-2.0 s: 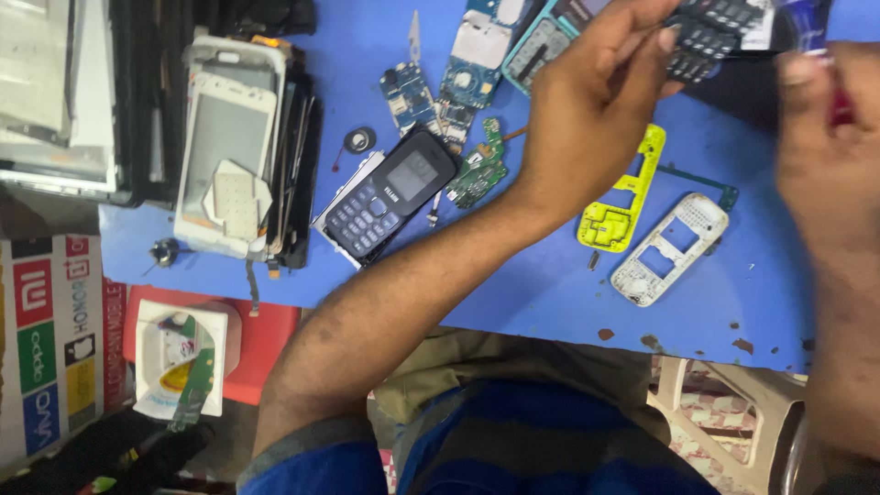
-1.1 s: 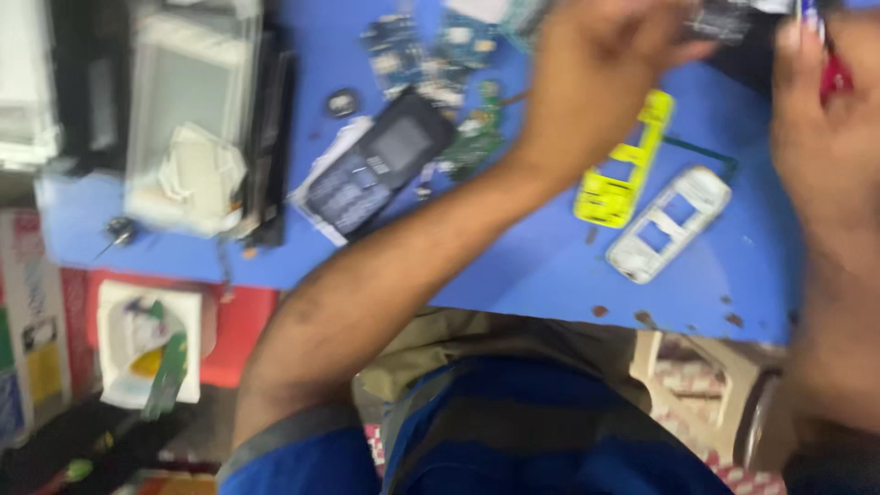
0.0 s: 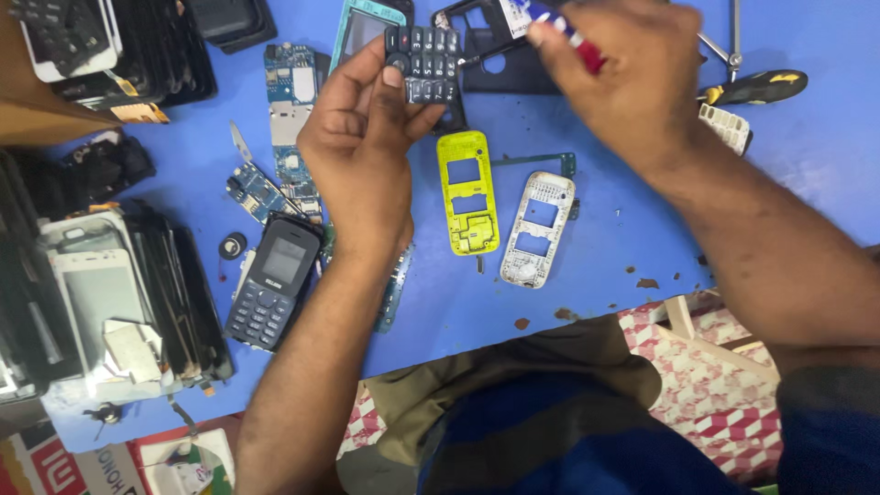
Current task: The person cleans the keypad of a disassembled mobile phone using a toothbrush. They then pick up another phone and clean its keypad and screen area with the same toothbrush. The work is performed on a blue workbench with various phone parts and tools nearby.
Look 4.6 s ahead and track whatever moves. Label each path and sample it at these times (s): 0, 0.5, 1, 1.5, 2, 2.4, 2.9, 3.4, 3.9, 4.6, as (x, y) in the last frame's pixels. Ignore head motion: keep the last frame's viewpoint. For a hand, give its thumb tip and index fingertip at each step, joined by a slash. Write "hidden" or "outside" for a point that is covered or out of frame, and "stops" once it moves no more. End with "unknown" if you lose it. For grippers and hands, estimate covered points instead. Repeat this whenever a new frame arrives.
black rubber phone keypad: (424, 65) (422, 63) (415, 62) (442, 67) (445, 71) (441, 68) (459, 73) (477, 63) (451, 73) (443, 69)
blue, white and red toothbrush: (561, 28) (543, 56) (522, 58) (508, 80) (515, 70) (509, 70) (522, 68) (530, 59) (548, 31) (547, 41)
left hand: (392, 73)/(391, 38) (391, 75)/(395, 44) (375, 66)/(388, 51) (414, 75)/(420, 58) (411, 74)/(424, 71) (404, 77)/(418, 73) (433, 92)/(444, 66) (451, 87)/(447, 29) (433, 92)/(431, 43) (424, 81)/(419, 37)
right hand: (510, 62)/(553, 66) (515, 79)/(525, 50) (530, 79)/(539, 61) (512, 103)/(537, 76) (523, 85)/(544, 64) (522, 79)/(537, 68) (537, 77)/(556, 61) (535, 82)/(550, 54) (575, 44)/(569, 35) (553, 61)/(567, 30)

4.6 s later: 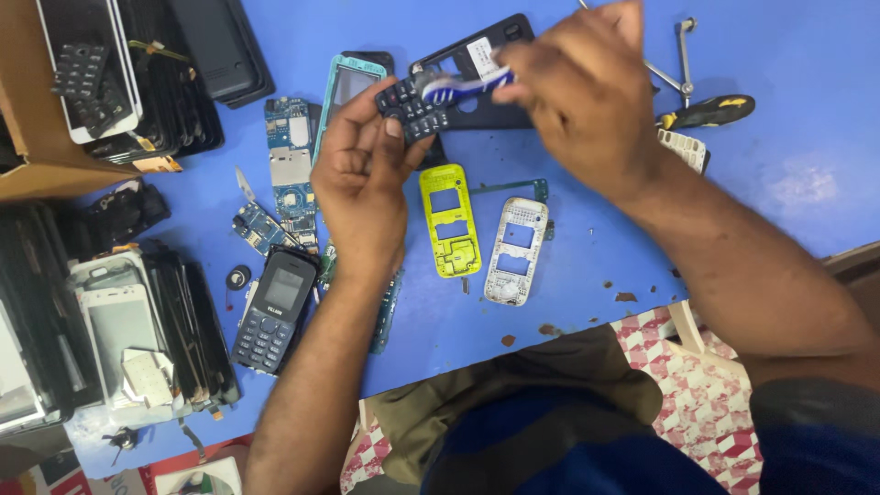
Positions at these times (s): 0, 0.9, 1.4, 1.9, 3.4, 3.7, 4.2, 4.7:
black rubber phone keypad: (411, 109) (417, 110) (400, 116) (413, 115) (413, 112) (423, 112) stops
blue, white and red toothbrush: (498, 78) (479, 113) (466, 112) (465, 97) (463, 136) (469, 130) (471, 135) (488, 107)
left hand: (394, 120)/(388, 83) (402, 128)/(389, 91) (393, 126)/(376, 88) (395, 130)/(382, 90) (391, 127)/(386, 95) (401, 131)/(399, 95) stops
right hand: (506, 95)/(513, 68) (484, 119)/(517, 121) (481, 112)/(521, 125) (473, 109)/(519, 125) (469, 134)/(505, 132) (472, 130)/(508, 118) (473, 140)/(498, 115) (474, 133)/(499, 108)

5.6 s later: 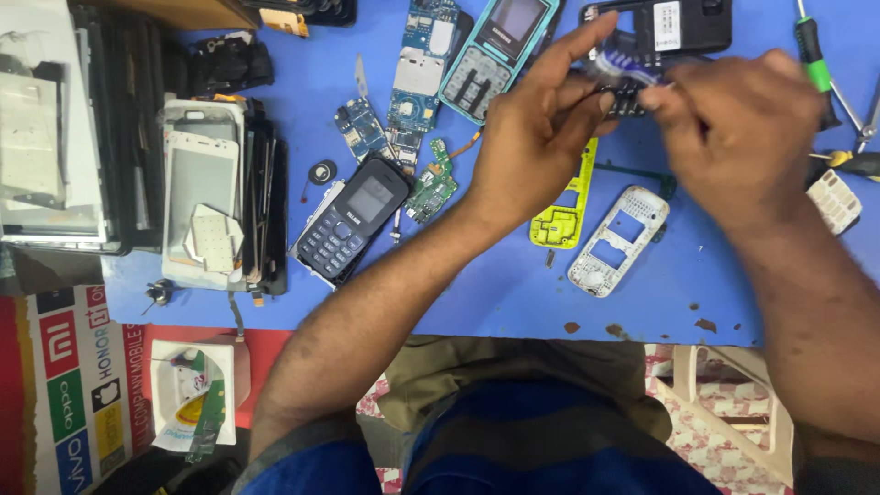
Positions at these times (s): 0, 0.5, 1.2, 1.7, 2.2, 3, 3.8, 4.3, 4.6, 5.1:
black rubber phone keypad: (622, 76) (619, 71) (605, 74) (591, 76) (614, 70) (620, 81) (612, 69) (615, 75) (627, 79) (602, 52)
blue, white and red toothbrush: (652, 81) (647, 93) (694, 65) (686, 84) (641, 113) (687, 73) (665, 94) (633, 115) (637, 111) (665, 87)
left hand: (608, 99)/(606, 19) (595, 98)/(597, 16) (579, 88)/(589, 55) (572, 76)/(575, 58) (587, 98)/(597, 60) (605, 115)/(608, 48) (591, 107)/(598, 43) (590, 114)/(599, 44) (600, 113)/(616, 43) (575, 83)/(590, 56)
right hand: (664, 114)/(680, 100) (647, 109)/(680, 104) (691, 95)/(708, 99) (663, 110)/(702, 85) (644, 123)/(673, 110) (662, 102)/(690, 100) (644, 113)/(675, 115) (637, 118)/(664, 120) (648, 109)/(671, 112) (650, 106)/(683, 106)

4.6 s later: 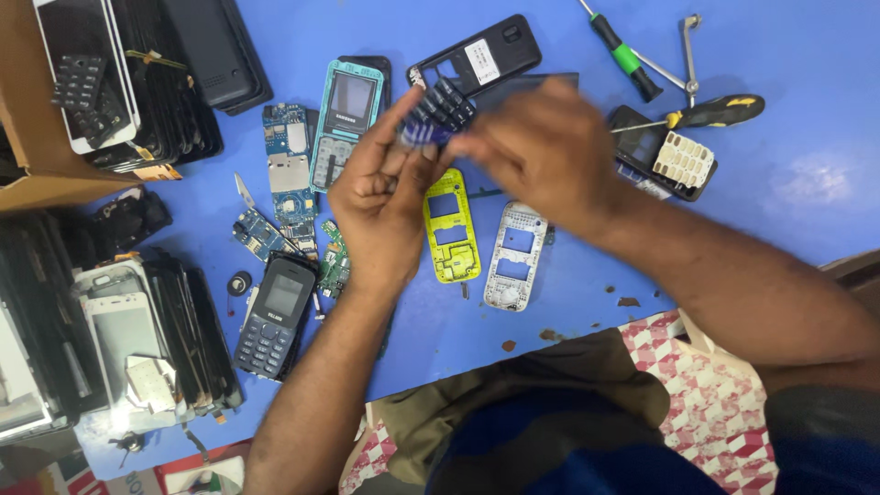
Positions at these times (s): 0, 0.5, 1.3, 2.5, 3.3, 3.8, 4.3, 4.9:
black rubber phone keypad: (439, 113) (404, 100) (412, 102) (404, 101) (427, 109) stops
blue, white and red toothbrush: (457, 138) (475, 107) (467, 131) (468, 139) (498, 82) (474, 127) (486, 104) (475, 121)
left hand: (430, 148)/(413, 88) (390, 135)/(397, 105) (390, 142)/(402, 104) (383, 143)/(399, 117) (408, 142)/(405, 99) (405, 142)/(404, 100) (419, 149)/(374, 89) (420, 154)/(373, 92)
right hand: (463, 134)/(488, 128) (469, 128)/(500, 117) (470, 136)/(489, 123) (466, 146)/(484, 132) (493, 100)/(514, 106) (469, 126)/(489, 115) (479, 123)/(497, 109) (473, 131)/(494, 119)

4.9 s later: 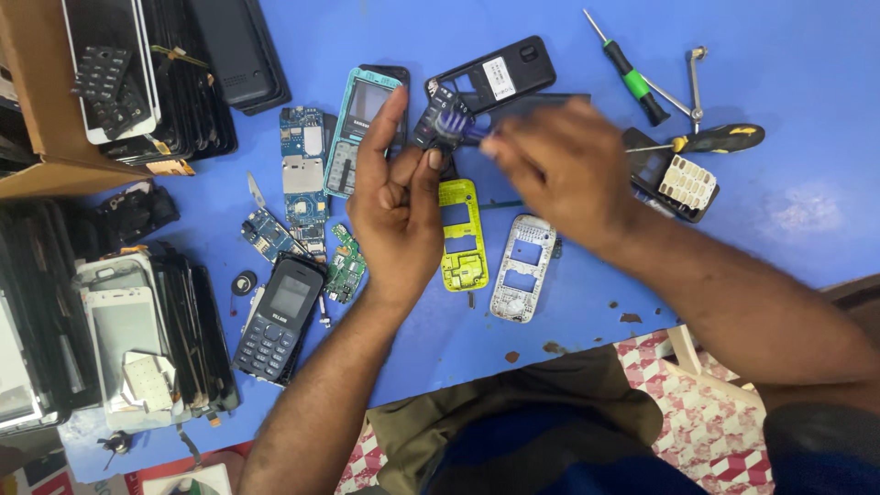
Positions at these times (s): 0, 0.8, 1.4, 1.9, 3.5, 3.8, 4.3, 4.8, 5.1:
black rubber phone keypad: (443, 121) (427, 115) (471, 140) (564, 46) (490, 119) stops
blue, white and red toothbrush: (488, 133) (486, 109) (580, 61) (666, 18) (574, 93) (596, 60) (572, 63) (533, 111) (539, 114)
black phone front cover with keys: (279, 318) (279, 318) (279, 318) (279, 318) (279, 318) (279, 318) (279, 318) (265, 323) (259, 333)
left hand: (433, 162)/(392, 101) (426, 145)/(369, 93) (466, 149)/(453, 113) (409, 120)/(400, 105) (408, 137)/(396, 125) (421, 134)/(407, 131) (262, 353)/(203, 347) (291, 358)/(227, 334) (284, 358)/(199, 339)
right hand: (486, 143)/(506, 132) (489, 134)/(508, 131) (525, 110)/(517, 86) (621, 22)/(640, 43) (556, 144)/(576, 83) (539, 117)/(548, 90) (534, 90)/(543, 59) (514, 152)/(521, 90) (516, 150)/(550, 106)

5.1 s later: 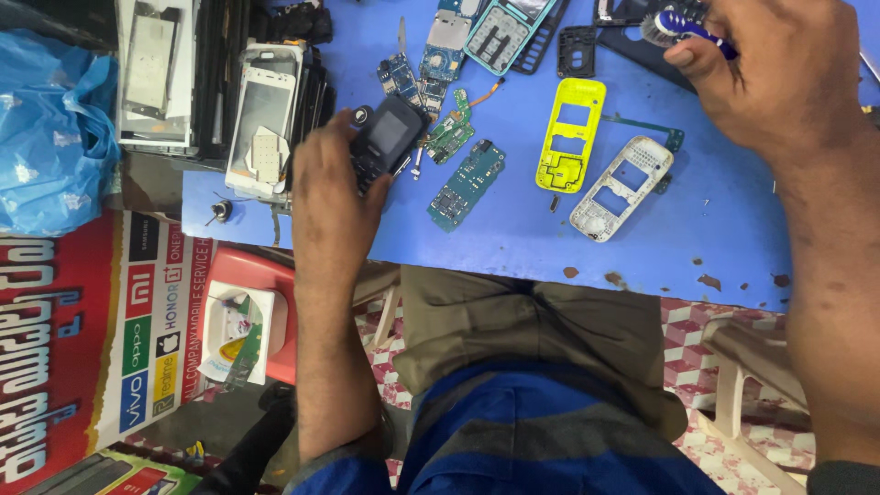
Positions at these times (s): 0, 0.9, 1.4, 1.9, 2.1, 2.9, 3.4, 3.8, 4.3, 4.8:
blue, white and red toothbrush: (720, 44) (699, 122) (807, 11) (801, 82) (833, 78) (817, 84) (710, 68) hidden hidden hidden
black phone front cover with keys: (377, 148) (518, 1) (611, 42) (664, 90) (680, 83) (679, 83) (674, 61) (655, 28) (665, 19) (657, 30)
left hand: (387, 178)/(346, 108) (569, 17)/outside (626, 79)/(620, 9) (653, 117)/(660, 32) (648, 111)/(653, 49) (634, 72)/(661, 62) (625, 68)/(652, 42) (657, 34)/(662, 7) (666, 39)/(681, 16) (648, 42)/(654, 25)
right hand: (682, 67)/(731, 49) (655, 139)/(695, 100) (788, 15)/outside (722, 82)/(744, 64) (753, 61)/(749, 74) (758, 59)/(761, 87) (719, 93)/(713, 19) (722, 91)/(737, 8) (692, 102)/(695, 36) (712, 95)/(727, 33)

